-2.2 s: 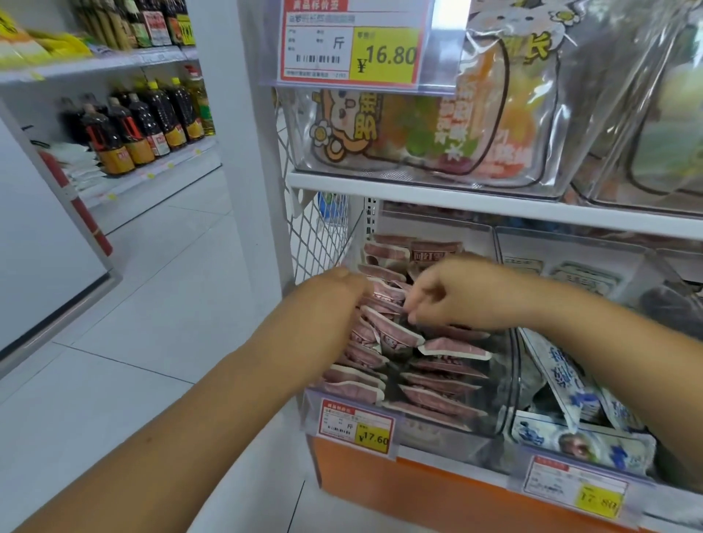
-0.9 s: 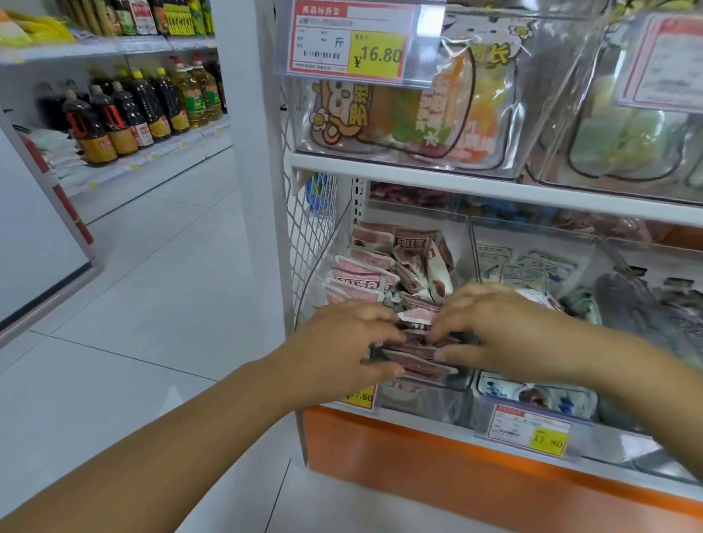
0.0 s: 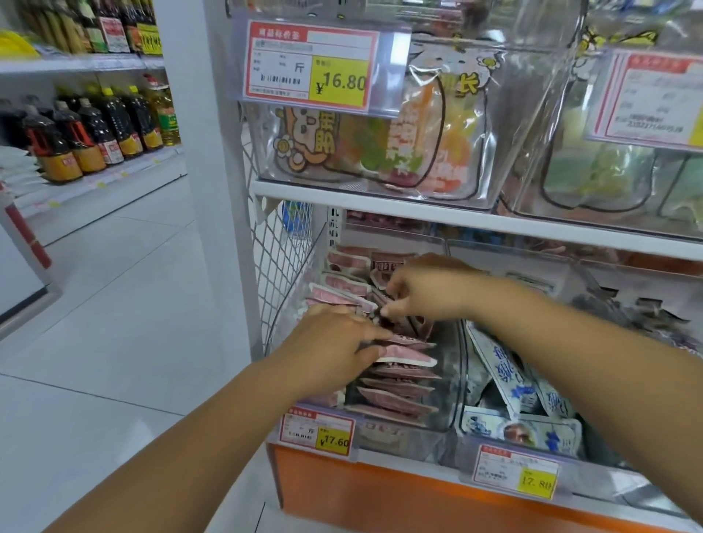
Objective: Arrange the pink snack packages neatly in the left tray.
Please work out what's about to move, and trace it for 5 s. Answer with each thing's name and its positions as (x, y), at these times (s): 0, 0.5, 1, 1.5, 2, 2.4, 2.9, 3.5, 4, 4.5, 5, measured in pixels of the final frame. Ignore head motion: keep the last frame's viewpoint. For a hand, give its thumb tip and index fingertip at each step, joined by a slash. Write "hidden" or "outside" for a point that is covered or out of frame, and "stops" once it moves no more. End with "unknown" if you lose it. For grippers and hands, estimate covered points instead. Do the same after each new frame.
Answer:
pink and white snack packet: (395, 310) (409, 297) (355, 275) (348, 278) (347, 279) (349, 278) (373, 320) (346, 304) (301, 268) (299, 257) (296, 263)
pink and white snack packet: hidden hidden (417, 301) (412, 305) (407, 309) (404, 311) (409, 329) (391, 340) (336, 291) (335, 281) (337, 293)
pink and white snack packet: hidden hidden hidden hidden hidden hidden hidden hidden (390, 305) (396, 282) (413, 287)
pink and white snack packet: hidden hidden hidden hidden hidden hidden hidden hidden (418, 323) (426, 318) (448, 353)
left hand: (387, 341)/(397, 324) (372, 316)/(376, 279) (367, 286)/(366, 266) (354, 289)/(348, 262) (351, 292)/(353, 267) (356, 289)/(355, 266) (381, 298)/(382, 293) (389, 348)/(392, 309) (337, 294)/(314, 252) (337, 281)/(310, 249) (343, 287)/(319, 256)
right hand: (381, 310)/(401, 305) (422, 280)/(422, 285) (428, 286)/(412, 268) (401, 310)/(378, 314) (398, 321)/(373, 323) (392, 304)/(395, 301) (409, 335)/(407, 331) (396, 340)/(402, 302) (395, 302)/(395, 290) (404, 284)/(414, 280) (423, 295)/(414, 278)

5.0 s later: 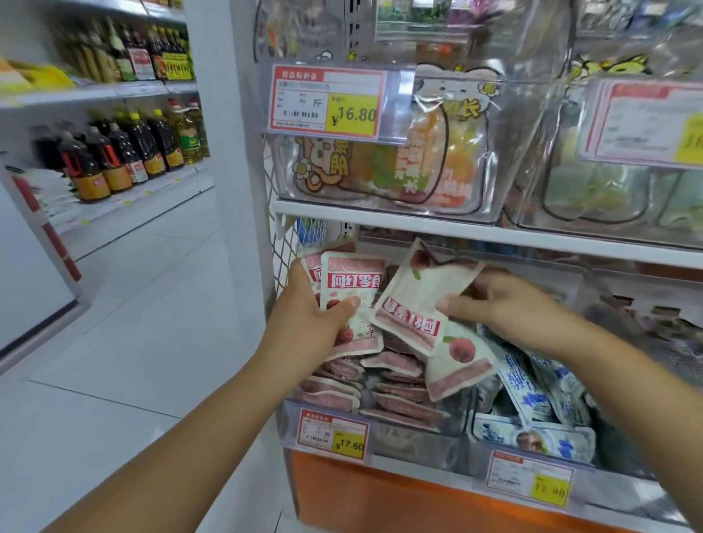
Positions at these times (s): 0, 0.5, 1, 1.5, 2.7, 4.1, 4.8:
pink and white snack packet: (313, 275) (296, 273) (349, 325) (400, 330) hidden hidden hidden
pink and white snack packet: (351, 302) (336, 301) (357, 305) (411, 315) (418, 344) hidden hidden
pink and white snack packet: (423, 297) (413, 271) (394, 340) (453, 343) (412, 362) hidden hidden
pink and white snack packet: (458, 360) (409, 342) hidden hidden hidden hidden hidden
pink and white snack packet: hidden hidden hidden hidden (405, 306) (443, 310) (407, 361)
left hand: (357, 297)/(334, 268) (337, 297)/(310, 263) (396, 337)/(382, 286) (393, 388)/(403, 364) (404, 351)/(405, 336) (420, 345)/(412, 327) (387, 342)/(393, 332)
right hand: (433, 304)/(424, 288) (434, 283)/(410, 257) (392, 353)/(395, 262) (446, 353)/(459, 304) (397, 397)/(401, 376) (441, 320)/(432, 288) (411, 375)/(398, 367)

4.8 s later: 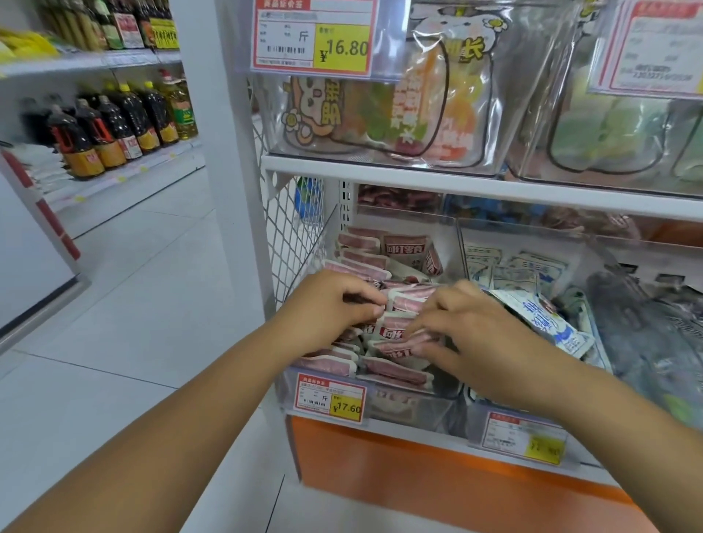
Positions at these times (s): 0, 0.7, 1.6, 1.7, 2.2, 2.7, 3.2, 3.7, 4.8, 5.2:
pink and white snack packet: (404, 327) (418, 319) hidden hidden hidden hidden hidden hidden hidden hidden
pink and white snack packet: (406, 273) (404, 269) (426, 287) (422, 285) (443, 273) (448, 323) (404, 342) (399, 336) stops
pink and white snack packet: hidden hidden hidden hidden hidden (406, 255) (406, 255) (406, 255) (436, 268) (452, 229)
left hand: (384, 309)/(390, 299) (401, 299)/(410, 279) (415, 313)/(410, 288) (416, 304)/(405, 290) (425, 306)/(422, 270) (392, 345)/(397, 331) (394, 323)/(398, 316) (412, 294)/(425, 273) (404, 292)/(391, 238) (401, 299)/(401, 270)
right hand: (408, 339)/(395, 333) (402, 273)/(412, 269) (433, 292)/(434, 264) (434, 282)/(460, 243) (447, 284)/(453, 242) (455, 327)/(460, 292) (420, 364)/(433, 376) (440, 251)/(424, 251) (462, 307)/(441, 246) (457, 229)/(466, 224)

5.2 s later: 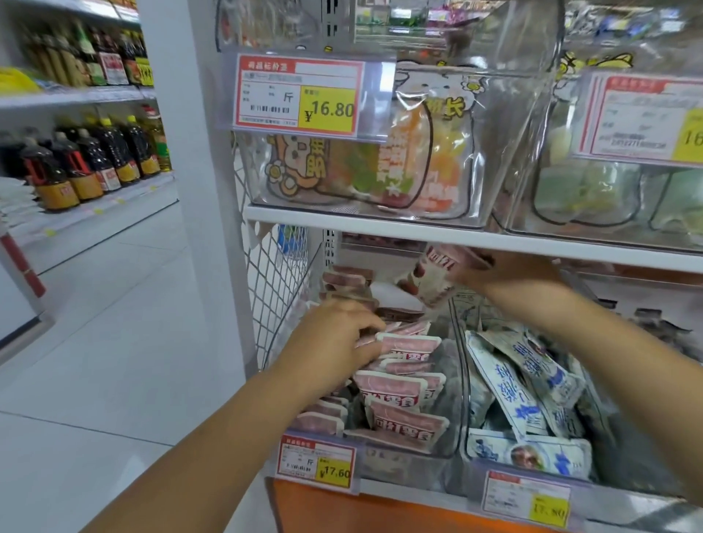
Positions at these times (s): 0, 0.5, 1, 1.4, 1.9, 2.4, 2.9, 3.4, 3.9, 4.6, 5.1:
pink and white snack packet: (439, 273) (389, 285) (385, 283) (385, 283) (385, 283) hidden hidden hidden hidden hidden hidden
pink and white snack packet: hidden hidden hidden hidden hidden (385, 309) (356, 288) (336, 313) (319, 339) (331, 352) (331, 352)
left hand: (390, 344)/(388, 312) (372, 341)/(381, 328) (361, 332)/(367, 314) (360, 333)/(368, 314) (363, 329)/(364, 303) (347, 342)/(353, 303) (361, 356)/(361, 312) (358, 350)/(356, 310) (334, 407)/(344, 357) (348, 446)/(335, 364) (360, 439)/(369, 372)
right hand: (444, 272)/(453, 266) (412, 294)/(400, 296) (385, 325)/(366, 320) (427, 297)/(440, 311) (404, 310)/(393, 307) (374, 309)/(368, 305) (371, 269)/(370, 267) (333, 309)/(322, 301) (339, 361)/(320, 341) (408, 376)/(407, 375) (386, 363)/(379, 353)

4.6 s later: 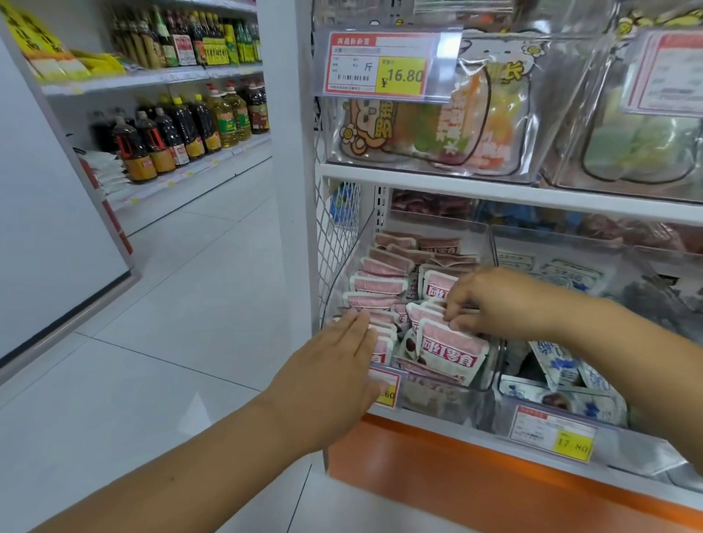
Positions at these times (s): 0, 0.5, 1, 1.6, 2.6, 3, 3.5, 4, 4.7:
left hand: (394, 370)/(385, 307) (404, 367)/(414, 315) (427, 360)/(432, 316) (423, 360)/(438, 321) (422, 353)/(428, 314) (424, 351)/(425, 352) (421, 350)/(426, 352) (406, 321)/(405, 285) (423, 271)/(423, 247)
right hand: (448, 325)/(447, 324) (429, 314)/(422, 307) (432, 293)/(437, 297) (459, 308)/(440, 291) (440, 308)/(440, 312) (431, 339)/(429, 333) (440, 348)/(436, 345) (434, 334)/(417, 295) (457, 255)/(451, 250)

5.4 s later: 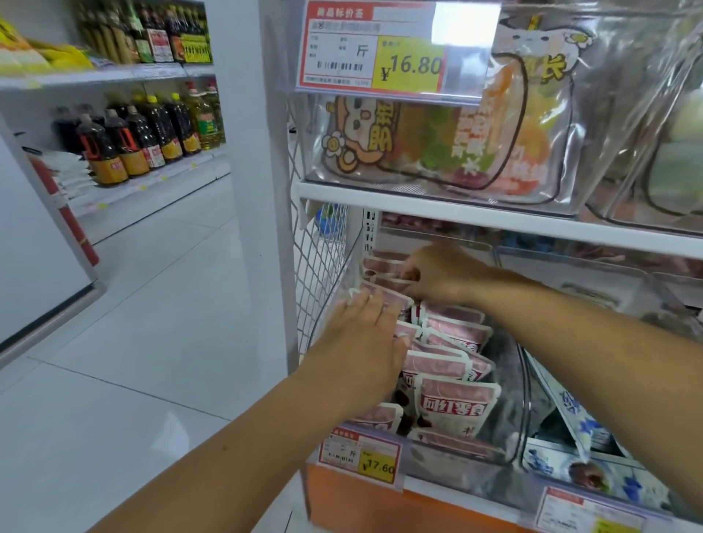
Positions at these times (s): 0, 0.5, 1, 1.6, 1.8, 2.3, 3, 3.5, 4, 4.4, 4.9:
pink and white snack packet: (464, 357) (464, 357) (464, 357) (464, 357) (464, 357) (464, 357) (464, 357) (444, 350) (457, 361) (448, 350) (449, 369)
left hand: (403, 330)/(399, 287) (405, 331)/(398, 291) (413, 311)/(409, 270) (424, 317)/(416, 269) (423, 312)/(414, 264) (422, 312)/(412, 264) (359, 388)/(366, 380) (415, 394)/(423, 349) (447, 406)/(444, 372) (419, 409)/(421, 400) (423, 405)/(429, 395)
right hand: (397, 291)/(410, 299) (381, 288)/(380, 286) (451, 311)/(447, 300) (452, 252)/(441, 246) (446, 255)/(438, 261) (447, 262)/(440, 253) (430, 388)/(417, 353) (446, 357)/(435, 333) (441, 349)/(429, 350) (473, 353)/(444, 349) (458, 362)/(490, 366)

